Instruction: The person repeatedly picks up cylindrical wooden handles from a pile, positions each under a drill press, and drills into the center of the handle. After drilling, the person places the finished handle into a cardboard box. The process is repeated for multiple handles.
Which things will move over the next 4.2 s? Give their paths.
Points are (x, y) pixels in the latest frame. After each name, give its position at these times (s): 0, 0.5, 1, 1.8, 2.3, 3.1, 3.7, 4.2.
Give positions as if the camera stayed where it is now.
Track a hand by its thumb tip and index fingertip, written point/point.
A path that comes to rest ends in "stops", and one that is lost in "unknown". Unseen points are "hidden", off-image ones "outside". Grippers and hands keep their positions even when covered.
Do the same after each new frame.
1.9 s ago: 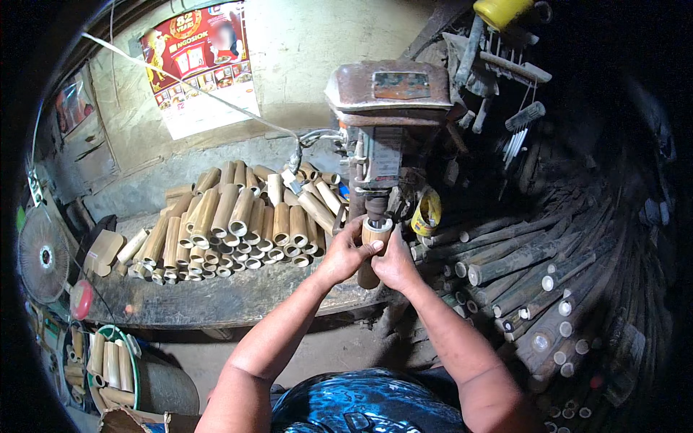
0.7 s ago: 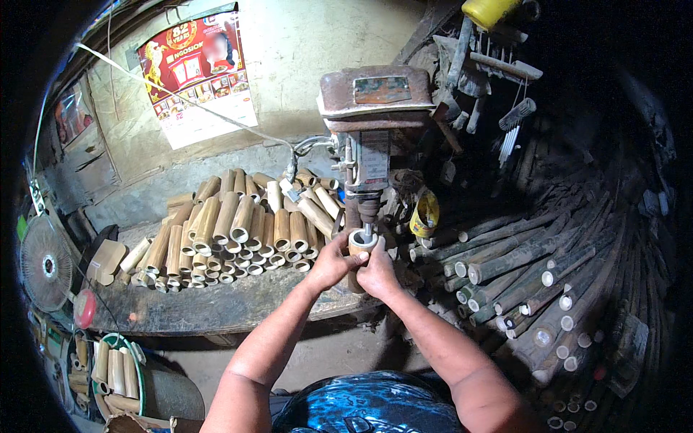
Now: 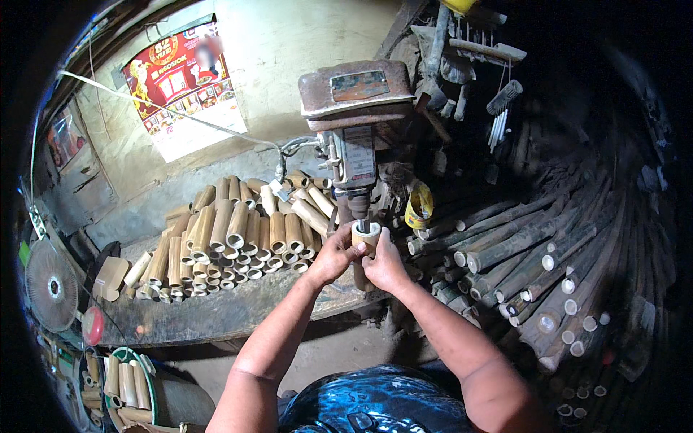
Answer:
hollow bamboo handle: (364, 251) (354, 245) (358, 256) (357, 260) (362, 249) (362, 244) (355, 261) (366, 309)
left hand: (366, 246)/(366, 226) (356, 239)/(342, 221) (361, 256)/(360, 236) (359, 258)/(356, 239) (368, 250)/(365, 231) (368, 247)/(369, 226) (356, 263)/(353, 241) (335, 306)/(328, 284)
right hand: (364, 255)/(378, 229) (350, 245)/(365, 225) (356, 262)/(371, 237) (354, 272)/(371, 246) (356, 254)/(375, 233) (359, 254)/(379, 222) (353, 268)/(372, 243) (357, 309)/(363, 287)

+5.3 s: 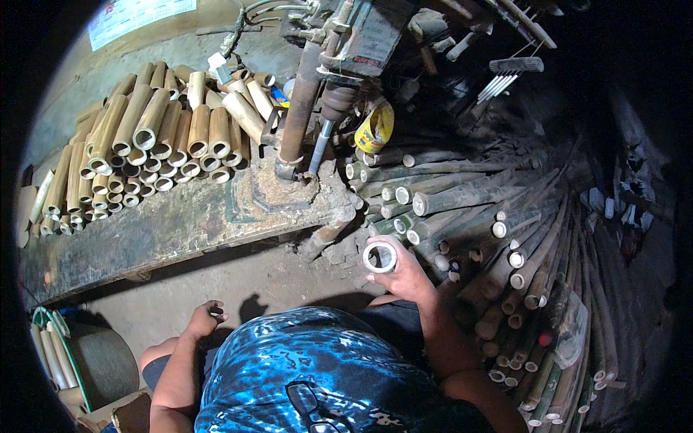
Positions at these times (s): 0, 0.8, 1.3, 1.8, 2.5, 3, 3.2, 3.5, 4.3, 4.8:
hollow bamboo handle: (380, 260) (304, 285) (310, 263) (303, 268) (297, 256) hidden hidden hidden hidden hidden
left hand: (226, 318)/(220, 307) (294, 290)/(293, 244) (312, 282)/(293, 234) (318, 286)/(304, 254) (303, 276)/(281, 248) unknown
right hand: (367, 278)/(369, 244) (304, 297)/(287, 274) (306, 284)/(302, 243) (311, 286)/(291, 245) (312, 277)/(299, 232) (326, 261)/(324, 250) (318, 269)/(315, 258) (316, 274)/(312, 261) (329, 272)/(327, 261) (302, 274)/(298, 260)

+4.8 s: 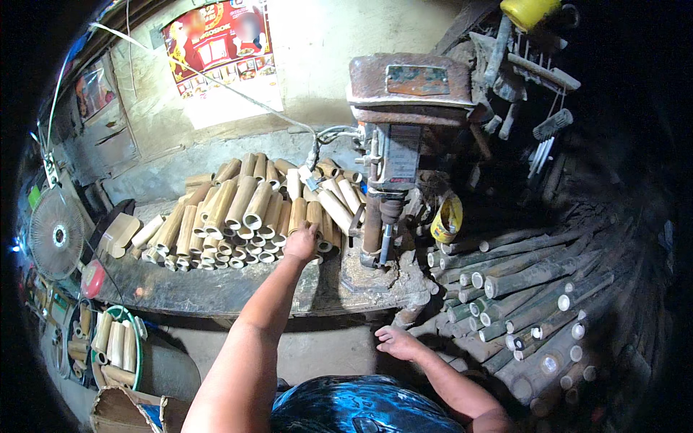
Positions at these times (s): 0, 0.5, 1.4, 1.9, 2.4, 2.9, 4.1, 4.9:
hollow bamboo handle: (313, 220) (317, 262) (383, 257) (381, 243) (390, 248) (380, 250) (387, 253) (386, 256)
left hand: (312, 237)/(317, 225) (283, 282)/(282, 273) (384, 276)/(375, 242) (380, 258)/(366, 227) (387, 260)/(381, 231) (375, 262)/(372, 233) (380, 263)/(382, 237) (380, 260)/(377, 227)
right hand: (377, 347)/(376, 335) (379, 314)/(374, 307) (370, 259)/(390, 239) (366, 244)/(388, 232) (380, 249)/(400, 228) (367, 256)/(395, 233) (373, 254)/(399, 235) (374, 249)/(396, 234)

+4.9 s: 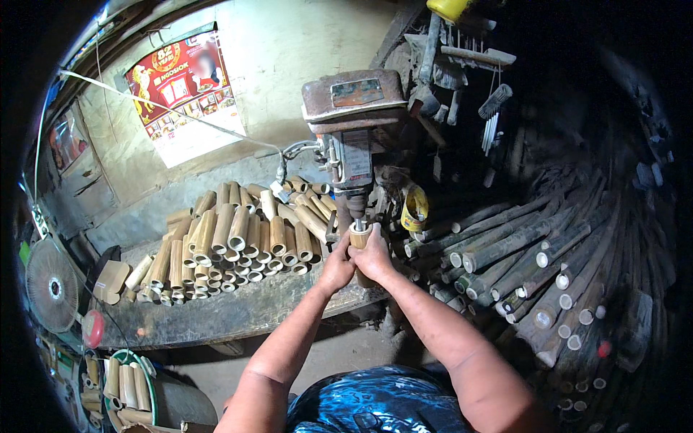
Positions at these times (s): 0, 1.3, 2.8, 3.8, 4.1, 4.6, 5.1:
left hand: (358, 256)/(350, 227) (362, 261)/(361, 234) (369, 261)/(360, 246) (372, 236)/(367, 216) (366, 249)/(357, 224) (366, 246)/(362, 224) (360, 257)/(355, 236)
right hand: (350, 247)/(367, 230) (352, 254)/(367, 234) (359, 264)/(361, 248) (368, 239)/(371, 223) (363, 252)/(368, 233) (363, 246)/(369, 230) (358, 261)/(367, 238)

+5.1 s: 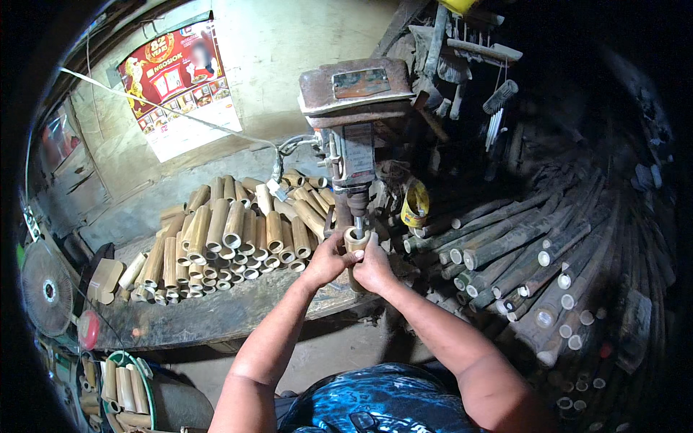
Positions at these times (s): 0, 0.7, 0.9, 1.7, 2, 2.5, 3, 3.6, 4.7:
hollow bamboo handle: (357, 257) (390, 238) (389, 242) (382, 242) (380, 259) (369, 251) (378, 251) (381, 251) (344, 311)
left hand: (360, 255)/(355, 233) (359, 239)/(358, 224) (363, 247)/(361, 226) (357, 236)/(359, 221) (364, 253)/(365, 237) (355, 250)/(353, 231) (360, 253)/(358, 233) (352, 246)/(349, 229) (347, 317)/(330, 288)
right hand: (358, 259)/(367, 235) (354, 243)/(368, 227) (357, 251)/(369, 230) (352, 242)/(369, 219) (357, 258)/(374, 231) (350, 256)/(362, 236) (356, 259)/(368, 233) (346, 249)/(362, 227) (350, 318)/(348, 293)

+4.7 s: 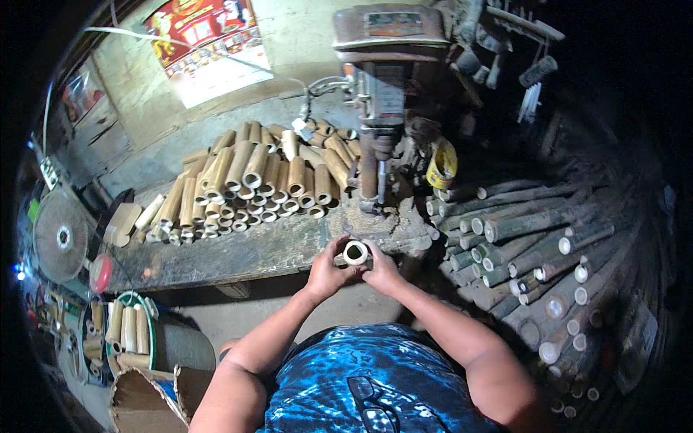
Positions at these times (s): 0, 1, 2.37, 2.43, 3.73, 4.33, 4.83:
hollow bamboo handle: (355, 255) hidden outside outside hidden hidden hidden
hollow bamboo handle: hidden hidden (321, 193) (318, 202) (379, 255) (387, 205) (377, 187)
left hand: (359, 268)/(346, 236) (196, 411)/(198, 413) (131, 346)/(122, 341) (166, 323)/(159, 315) (381, 267)/(372, 243) (388, 213)/(378, 187) (377, 196)/(366, 166)
right hand: (362, 270)/(363, 244) (323, 207)/(337, 192) (335, 189)/(337, 181) (334, 202)/(335, 194) (369, 260)/(380, 240) (378, 206)/(392, 186) (365, 187)/(384, 171)

